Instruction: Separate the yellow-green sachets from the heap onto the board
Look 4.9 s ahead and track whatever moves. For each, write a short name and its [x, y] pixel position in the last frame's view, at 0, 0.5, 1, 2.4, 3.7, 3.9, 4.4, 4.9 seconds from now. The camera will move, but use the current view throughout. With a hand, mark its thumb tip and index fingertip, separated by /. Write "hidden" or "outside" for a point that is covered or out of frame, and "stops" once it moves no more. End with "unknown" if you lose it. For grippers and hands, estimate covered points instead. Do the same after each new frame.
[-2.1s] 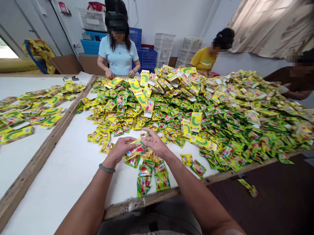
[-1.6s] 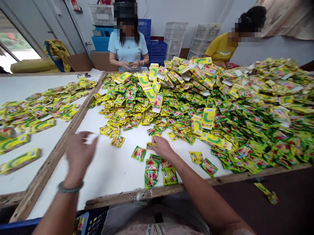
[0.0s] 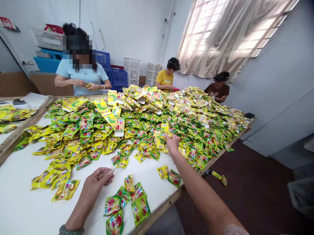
yellow carton: [139, 151] [94, 184] [99, 184] [100, 181] outside stops
bunch of yellow and green sachets: [114, 169] [115, 163] [116, 157] [113, 164] hidden hidden hidden hidden
bunch of yellow and green sachets: hidden hidden hidden hidden [120, 152] [120, 152] [121, 156] [131, 149]
left hand: [112, 171]/[111, 171] [92, 168]/[103, 172] [105, 174]/[106, 170] [111, 176]/[111, 175] outside [94, 163]/[93, 164] [111, 160]/[110, 161] [106, 162]/[102, 168]

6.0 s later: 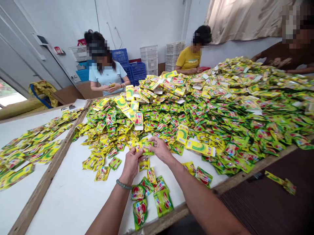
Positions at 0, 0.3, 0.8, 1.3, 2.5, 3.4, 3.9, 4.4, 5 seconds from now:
yellow carton: [183, 134] [183, 134] [176, 135] [138, 151] [134, 163] [128, 168] [106, 174] [62, 184] outside
left hand: [144, 149]/[141, 149] [144, 150]/[141, 149] [144, 150]/[144, 151] [146, 159]/[140, 146] [137, 163]/[138, 156] [133, 166]/[135, 159] [109, 173]/[111, 166] [52, 167]/[37, 172] [123, 158]/[118, 157]
right hand: [145, 147]/[147, 141] [144, 149]/[144, 147] [177, 129]/[181, 128] [143, 147]/[141, 143] [141, 149]/[139, 145] [132, 157]/[132, 160] [107, 168]/[106, 169] [132, 145]/[134, 138] [137, 150]/[138, 151]

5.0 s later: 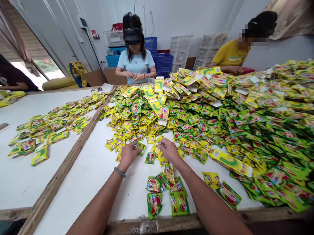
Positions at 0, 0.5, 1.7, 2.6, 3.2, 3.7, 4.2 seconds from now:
yellow carton: [163, 116] [163, 116] [163, 116] [140, 145] [144, 145] [151, 153] [149, 156]
bunch of yellow and green sachets: [157, 148] [155, 147] [160, 139] [151, 147] [160, 140] [161, 142] [155, 141]
left hand: [144, 148]/[140, 146] [148, 149]/[143, 150] [161, 142]/[154, 138] [143, 140]/[143, 141] [145, 143]/[143, 140] [152, 151]/[151, 149] [151, 150]/[151, 148]
right hand: [159, 144]/[160, 146] [156, 150]/[159, 148] [161, 139]/[161, 141] [153, 152]/[149, 147] [158, 139]/[158, 139] [160, 143]/[162, 146] [154, 142]/[156, 142]

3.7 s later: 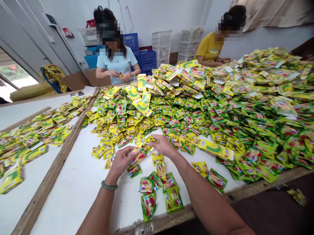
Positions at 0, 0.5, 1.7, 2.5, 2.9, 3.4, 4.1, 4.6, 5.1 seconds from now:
yellow carton: [139, 155] [137, 158] [135, 152] [23, 177] [23, 177] hidden hidden hidden hidden
bunch of yellow and green sachets: hidden hidden hidden [151, 139] [153, 140] [137, 161] [142, 147] [141, 150] [148, 139]
left hand: [140, 153]/[140, 150] [139, 152]/[139, 149] [141, 153]/[141, 148] [83, 144]/[74, 144] [141, 142]/[135, 143] [140, 145]/[134, 144] [138, 150]/[134, 149] [138, 149]/[138, 151] [147, 143]/[144, 138]
right hand: [148, 143]/[151, 145] [142, 142]/[144, 142] [140, 146]/[140, 145] [152, 138]/[155, 136] [153, 141]/[155, 138] [138, 178]/[140, 170] [143, 147]/[148, 150] [142, 148]/[142, 148] [147, 140]/[148, 140]

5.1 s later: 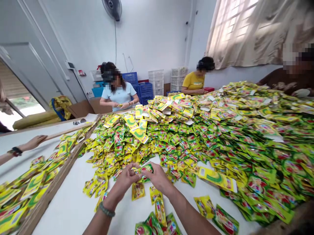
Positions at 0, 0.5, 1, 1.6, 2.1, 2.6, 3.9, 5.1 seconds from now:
yellow carton: hidden hidden hidden [135, 172] [121, 208] [119, 207] [125, 219] [119, 234]
bunch of yellow and green sachets: [144, 170] [148, 170] [154, 164] [150, 175] [139, 201] [140, 200] [137, 192] [136, 202]
left hand: [142, 174]/[140, 168] [162, 119]/[168, 112] [137, 133]/[142, 128] [109, 182]/[106, 166] [106, 208]/[108, 196] [108, 201]/[110, 191] [131, 217]/[132, 205] [127, 226]/[132, 211]
right hand: [143, 171]/[144, 171] [149, 171]/[147, 169] [153, 162]/[152, 162] [146, 175]/[146, 172] [131, 204]/[135, 189] [134, 206]/[137, 196] [134, 199]/[136, 189] [137, 212]/[138, 204]

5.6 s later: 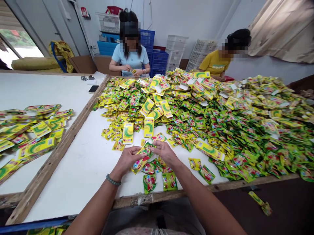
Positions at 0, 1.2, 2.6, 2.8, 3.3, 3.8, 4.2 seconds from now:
yellow carton: [141, 159] [142, 155] [37, 148] [42, 146] stops
yellow carton: [130, 158] [130, 158] [130, 158] [132, 155] [140, 154] [138, 154] [137, 153]
green sachet: [149, 168] [149, 168] [149, 168] [149, 168] [149, 168] [149, 168] [156, 158]
left hand: [147, 155]/[148, 150] [147, 154]/[148, 147] [83, 137]/[69, 134] [135, 154]/[126, 148] [142, 153]/[142, 151] [140, 153]/[139, 144] [138, 153]/[136, 143]
right hand: [150, 147]/[150, 147] [149, 145]/[151, 146] [148, 146]/[143, 138] [148, 147]/[144, 146] [150, 141]/[149, 140] [150, 148]/[152, 142] [155, 152]/[158, 157]

